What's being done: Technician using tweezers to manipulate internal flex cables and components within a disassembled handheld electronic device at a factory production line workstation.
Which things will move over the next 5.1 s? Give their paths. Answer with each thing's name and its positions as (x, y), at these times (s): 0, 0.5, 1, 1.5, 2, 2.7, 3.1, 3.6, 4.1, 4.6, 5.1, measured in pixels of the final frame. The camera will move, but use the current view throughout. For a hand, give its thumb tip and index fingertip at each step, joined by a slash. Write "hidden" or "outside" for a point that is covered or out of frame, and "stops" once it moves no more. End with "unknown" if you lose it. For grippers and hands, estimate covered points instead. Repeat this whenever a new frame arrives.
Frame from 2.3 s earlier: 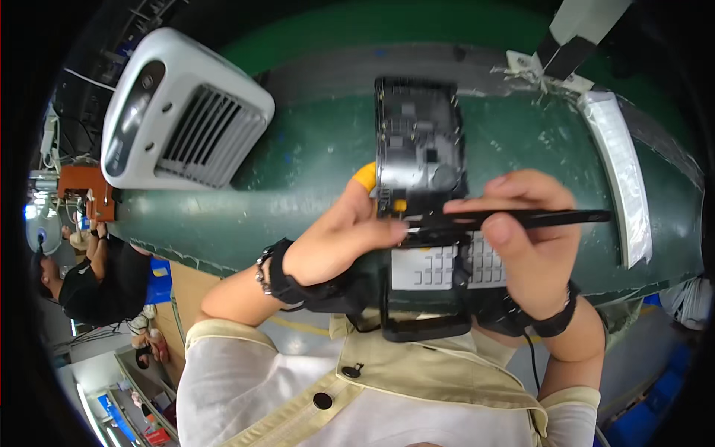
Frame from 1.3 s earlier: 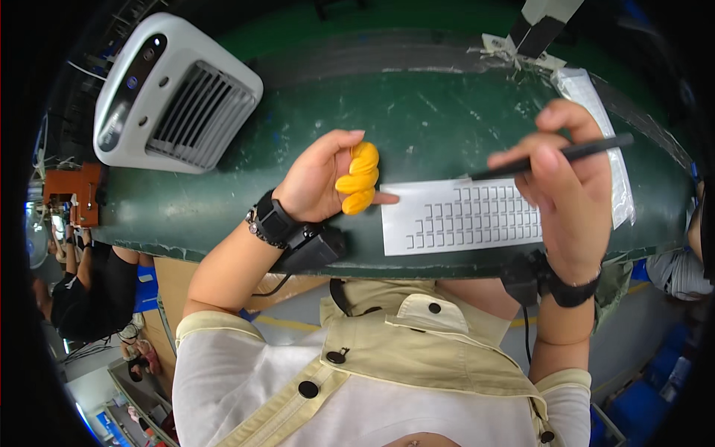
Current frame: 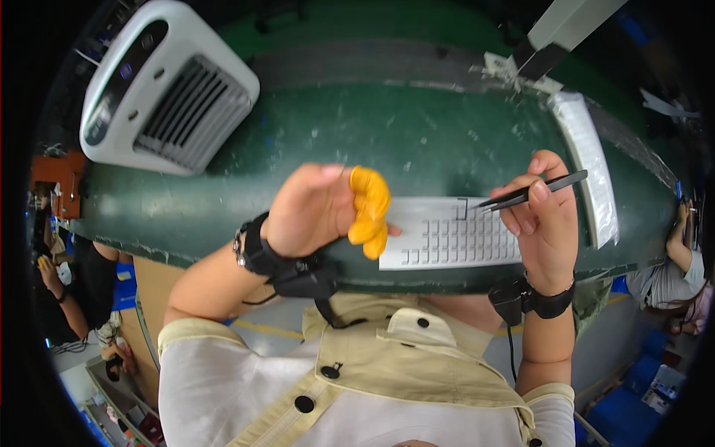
black tweezers: (531, 191) (526, 147) (516, 149) (577, 138) (482, 151) (478, 175) (476, 174) (469, 177) (563, 225) (548, 223) (490, 217)
black plastic device housing: (618, 67) (618, 67) outside (443, 107) (412, 170) (416, 177) (410, 176) (396, 179) (419, 97) outside outside
small U-shaped adhesive gasket: (461, 208) (466, 172) (451, 178) (425, 174) (401, 171) (388, 196) (388, 192) hidden hidden hidden hidden
left hand: (328, 161)/(380, 208) outside outside (391, 132)/(405, 83) (407, 233)/(405, 143) (409, 254)/(403, 159) (408, 253)/(402, 158) (383, 198)/(398, 160) (386, 70)/(415, 92) (396, 11)/(421, 33) (393, 159)/(408, 214)
right hand: (537, 182)/(533, 169) (527, 137)/(519, 129) (511, 146)/(503, 134) (592, 134)/(578, 121) (479, 136)/(471, 105) (461, 173)/(478, 147) (457, 169)/(473, 146) (442, 177)/(460, 152) (558, 244)/(571, 194) (536, 216)/(545, 207) (468, 218)/(480, 206)

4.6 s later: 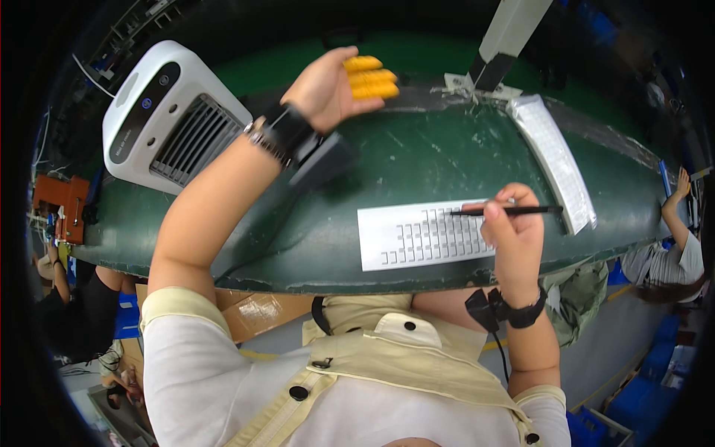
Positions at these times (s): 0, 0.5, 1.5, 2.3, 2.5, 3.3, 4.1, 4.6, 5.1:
black tweezers: (505, 211) (454, 216) (489, 153) (500, 155) (495, 156) (508, 155) (450, 170) (437, 179) (434, 175)
black plastic device housing: (554, 76) (554, 76) (554, 76) (554, 76) (500, 37) (483, 35) (398, 200) stops
small U-shaped adhesive gasket: hidden (397, 233) (432, 182) (446, 173) (441, 176) hidden (382, 191) (368, 201) (366, 198)
left hand: (355, 48)/(380, 64) (362, 175)/(378, 220) (356, 142)/(390, 180) (435, 16)/(415, 32) (427, 13)/(416, 12) (347, 46)/(357, 52) (390, 243)/(378, 165) (389, 251)/(378, 163) (390, 250)/(377, 164)
right hand: (492, 206)/(501, 198) (435, 219)/(444, 207) (490, 143)/(488, 136) (500, 148)/(492, 142) (493, 147)/(488, 142) (517, 147)/(510, 135) (447, 167)/(445, 143) (427, 170)/(433, 153) (425, 167)/(429, 152)

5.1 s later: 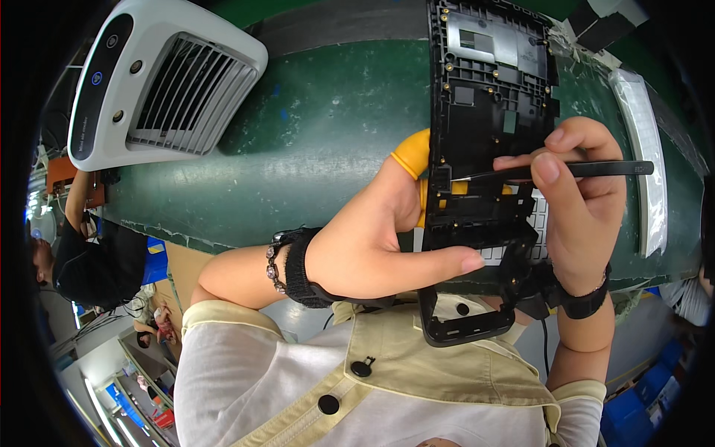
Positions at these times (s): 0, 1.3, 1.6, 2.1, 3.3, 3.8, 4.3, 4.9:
black tweezers: (553, 171) (544, 162) (544, 163) (542, 164) (591, 157) (592, 147) (604, 124) (559, 204)
black plastic device housing: (486, 173) (478, 177) (477, 178) (479, 179) (429, 146) outside stops
left hand: (464, 263)/(462, 124) (452, 225)/(467, 130) (450, 225)/(465, 130) (452, 225)/(461, 131) (420, 115)/(446, 120) outside (382, 80)/(403, 163) (401, 112)/(418, 207)
right hand: (545, 157)/(550, 129) (540, 151)/(540, 122) (536, 152)/(537, 124) (537, 154)/(537, 126) (587, 150)/(585, 121) (580, 139)/(583, 113) (598, 114)/(602, 96) (540, 199)/(555, 190)

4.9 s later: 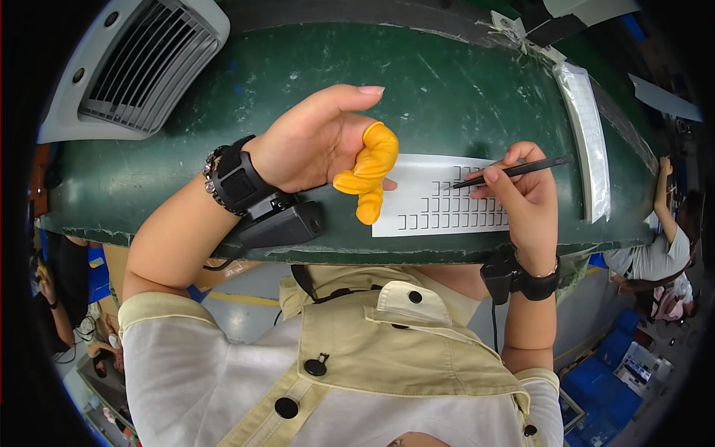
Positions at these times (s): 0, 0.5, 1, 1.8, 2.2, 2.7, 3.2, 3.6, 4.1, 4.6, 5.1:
black tweezers: (509, 172) (513, 164) (549, 103) (539, 93) (564, 115) (493, 104) (494, 131) (493, 128) (492, 128) (490, 129) (490, 121)
black plastic device housing: (615, 45) (615, 45) (615, 45) outside (370, 5) (409, 114) (433, 141) (434, 138) (434, 139) (431, 140) (417, 145)
small U-shaped adhesive gasket: (446, 187) (450, 182) hidden hidden hidden (405, 116) (389, 140) (387, 138) (387, 138) (386, 139) hidden
left hand: (367, 79)/(382, 169) (366, 68)/(384, 169) outside/(402, 25) outside (314, 7)/(386, 8) (394, 159)/(392, 79) (412, 212)/(410, 95) (415, 213)/(413, 94) (412, 214)/(409, 92) (415, 219)/(408, 92) (379, 125)/(391, 101)
right hand: (491, 168)/(505, 160) (503, 157)/(507, 148) (570, 95)/(550, 79) (547, 86)/(532, 69) (589, 120)/(570, 86) (502, 90)/(485, 70) (492, 114)/(493, 89) (489, 111)/(490, 87) (488, 110)/(488, 86) (482, 114)/(486, 89) (490, 120)/(493, 88)

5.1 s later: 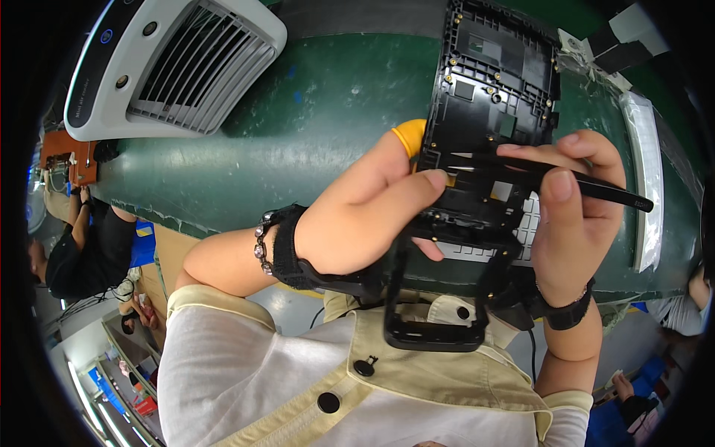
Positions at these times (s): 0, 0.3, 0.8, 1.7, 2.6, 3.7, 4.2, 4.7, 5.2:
black tweezers: (553, 175) (586, 197) (615, 253) (590, 162) (580, 156) (542, 244) (557, 249) (581, 108) (573, 94)
black plastic device housing: (478, 177) (459, 156) outside outside outside hidden hidden hidden hidden
small U-shaped adhesive gasket: hidden hidden hidden hidden hidden (470, 247) (484, 256) hidden hidden
left hand: (439, 164)/(455, 133) (435, 114)/(459, 127) outside outside outside (441, 106)/(484, 132) (442, 109)/(485, 136) (410, 112)/(453, 132) (424, 101)/(472, 137)
right hand: (553, 177)/(560, 137) (575, 199)/(595, 168) (603, 244)/(618, 229) (597, 154)/(593, 152) (587, 147)/(581, 147) (508, 240)/(527, 229) (552, 240)/(557, 217) (583, 90)/(571, 83) (568, 81)/(557, 76)

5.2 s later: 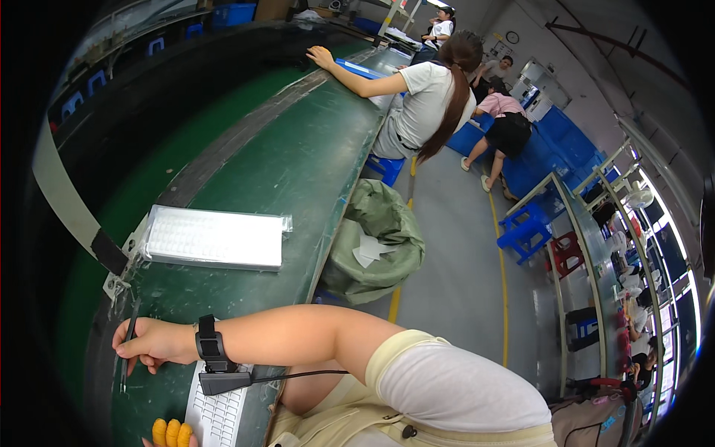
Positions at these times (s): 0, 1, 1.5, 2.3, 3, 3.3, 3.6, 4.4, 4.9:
left hand: (143, 440)/(161, 419) (152, 438)/(174, 436) (155, 438)/(175, 440) (154, 438)/(174, 440) (154, 437)/(175, 440) (153, 437)/(173, 441) (153, 436)/(174, 442) (160, 434)/(185, 428) (159, 434)/(188, 431)

